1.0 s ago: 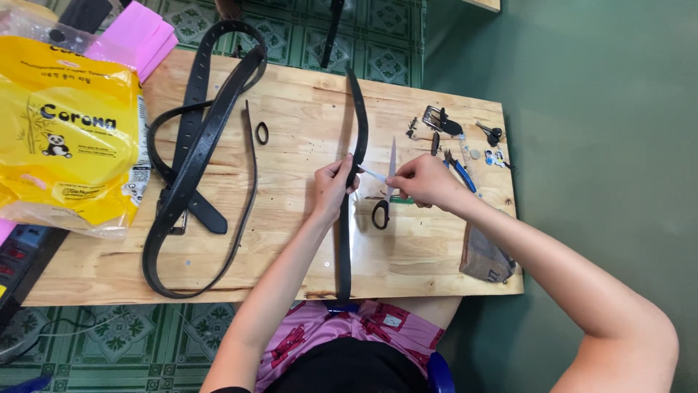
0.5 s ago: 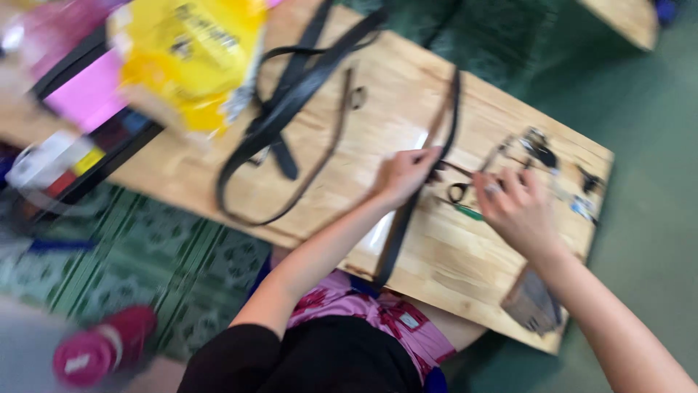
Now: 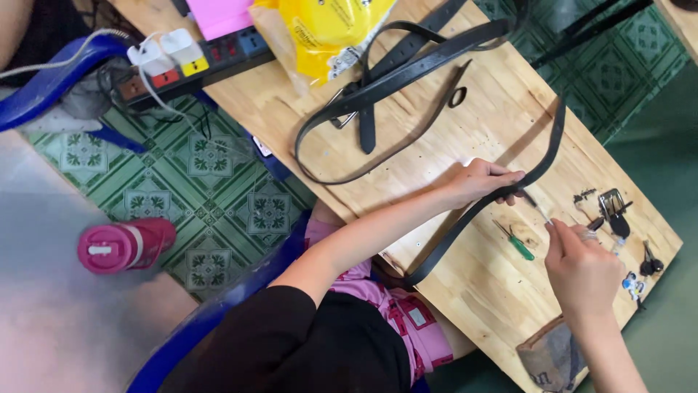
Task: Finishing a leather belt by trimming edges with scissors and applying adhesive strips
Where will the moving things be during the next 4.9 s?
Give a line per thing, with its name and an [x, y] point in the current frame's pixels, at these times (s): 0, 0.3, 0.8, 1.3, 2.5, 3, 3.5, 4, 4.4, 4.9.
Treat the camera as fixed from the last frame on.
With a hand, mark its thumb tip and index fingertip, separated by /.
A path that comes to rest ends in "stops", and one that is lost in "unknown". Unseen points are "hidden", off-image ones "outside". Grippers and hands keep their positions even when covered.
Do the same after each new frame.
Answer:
black-handled scissors: [549, 222] [550, 217] [551, 221] [544, 225] [556, 234] [561, 232] [564, 230] [570, 233] [564, 229] [556, 227]
left hand: [523, 173]/[524, 187] [527, 180]/[529, 187] [527, 176]/[531, 177] [522, 173]/[519, 175] [529, 186]/[532, 180] [521, 183]/[522, 180] [530, 184]/[530, 184] [528, 172]/[525, 174] [530, 170]/[527, 174] [534, 180]/[532, 184]
right hand: [553, 225]/[555, 225] [557, 236]/[559, 224] [564, 221]/[556, 223] [556, 227]/[549, 226] [566, 236]/[564, 236] [567, 238]/[567, 235] [575, 237]/[571, 235] [582, 239]/[578, 238] [578, 236]/[573, 235] [566, 234]/[564, 230]

